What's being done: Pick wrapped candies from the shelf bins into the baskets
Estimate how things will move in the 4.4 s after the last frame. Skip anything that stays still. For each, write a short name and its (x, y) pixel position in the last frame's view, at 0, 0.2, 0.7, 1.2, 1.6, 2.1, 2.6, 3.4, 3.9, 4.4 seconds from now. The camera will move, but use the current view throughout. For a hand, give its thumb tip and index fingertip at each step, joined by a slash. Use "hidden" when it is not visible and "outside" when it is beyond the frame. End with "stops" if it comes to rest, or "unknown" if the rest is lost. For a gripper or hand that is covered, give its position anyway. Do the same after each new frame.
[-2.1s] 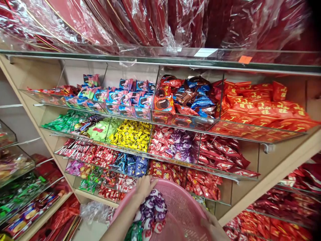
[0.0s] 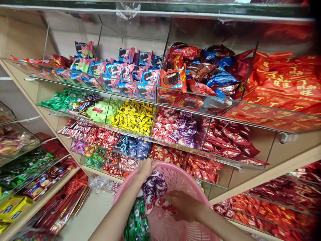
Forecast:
pink plastic basket: (165, 208) (165, 205) (164, 204) (161, 199) (164, 195) (163, 194) (164, 195) (165, 204) (166, 208) (166, 208)
red and white wrapped candy: (170, 208) (170, 203) (171, 198) (168, 192) (170, 189) (170, 190) (170, 191) (170, 191) hidden hidden
red and white wrapped candy: hidden hidden hidden hidden hidden hidden hidden (173, 132) (170, 190) (170, 191)
right hand: (176, 220)/(163, 201) (179, 215)/(168, 199) (183, 207)/(172, 191) (172, 185)/(168, 174) (170, 132)/(168, 128) (162, 137)/(162, 126) (162, 135)/(161, 129) (169, 138)/(168, 131) (172, 195)/(169, 188) (171, 183)/(167, 179)

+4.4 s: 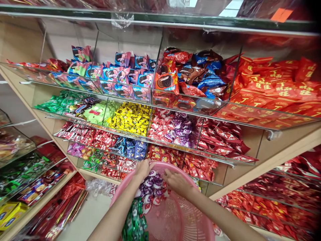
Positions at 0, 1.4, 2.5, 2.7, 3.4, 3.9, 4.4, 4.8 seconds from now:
pink plastic basket: (164, 206) (163, 204) (163, 199) (163, 202) (163, 207) (163, 202) (162, 200) (162, 197)
red and white wrapped candy: (167, 189) (173, 191) stops
right hand: (169, 181)/(164, 178) (170, 169)/(170, 165) (168, 126)/(165, 119) (166, 125)/(165, 121) (172, 183)/(167, 180) (171, 181)/(163, 179) (174, 134)/(170, 131) (176, 124)/(169, 120)

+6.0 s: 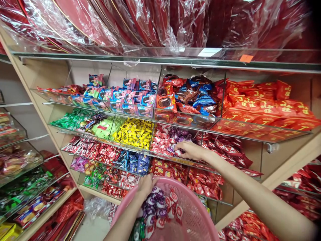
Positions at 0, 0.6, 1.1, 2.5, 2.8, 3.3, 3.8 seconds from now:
pink plastic basket: (166, 214) (169, 230) (167, 228) (168, 227) (168, 230) (167, 233) (167, 226)
red and white wrapped candy: (178, 152) (168, 213) hidden hidden hidden hidden hidden
red and white wrapped candy: hidden hidden hidden (172, 142) (166, 170) (157, 231) (151, 234)
right hand: (181, 154)/(177, 152) (171, 218)/(170, 213) (160, 216)/(160, 211) (172, 144)/(171, 138) (166, 175)/(162, 166) (160, 238)/(160, 229) (151, 232)/(152, 226)

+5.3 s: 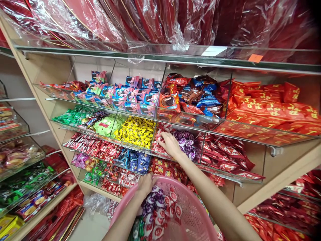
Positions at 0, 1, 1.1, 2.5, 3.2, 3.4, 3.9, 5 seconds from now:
pink plastic basket: (165, 214) (167, 230) (167, 230) (164, 211) (164, 211) (165, 212) (165, 213) (165, 215)
red and white wrapped candy: (160, 139) (171, 218) (170, 219) hidden hidden hidden hidden hidden
right hand: (159, 140)/(160, 137) (177, 228)/(173, 221) (175, 225)/(170, 219) (159, 139)/(157, 120) (159, 140)/(157, 123) (158, 140)/(158, 127) (158, 138)/(159, 128) (159, 136)/(159, 127)

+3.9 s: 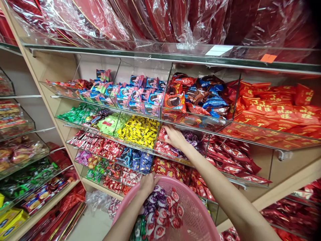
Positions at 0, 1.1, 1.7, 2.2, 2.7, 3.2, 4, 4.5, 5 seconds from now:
pink plastic basket: (167, 214) (167, 215) (168, 216) (169, 235) (169, 236) (168, 234) (169, 235) (168, 233) (169, 230)
handful of red and white wrapped candies: (165, 136) (165, 136) (169, 154) (173, 175) (163, 218) (156, 228) (160, 225) stops

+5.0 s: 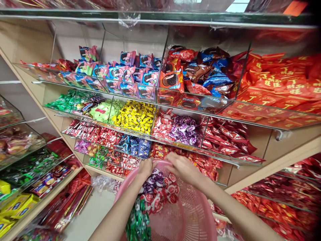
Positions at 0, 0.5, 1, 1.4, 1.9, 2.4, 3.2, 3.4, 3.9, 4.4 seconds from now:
pink plastic basket: (166, 205) (166, 201) (166, 200) (166, 204) (166, 205) (165, 200) (164, 193) stops
red and white wrapped candy: hidden hidden (158, 124) (167, 123) (169, 170) hidden hidden hidden hidden hidden
right hand: (167, 167)/(166, 163) (162, 125)/(158, 118) (159, 127)/(156, 121) (166, 128)/(163, 116) (171, 173)/(167, 169) (170, 173)/(165, 170) (169, 131)/(156, 128) (169, 131)/(157, 128) (169, 132)/(162, 128) (166, 134)/(162, 128)

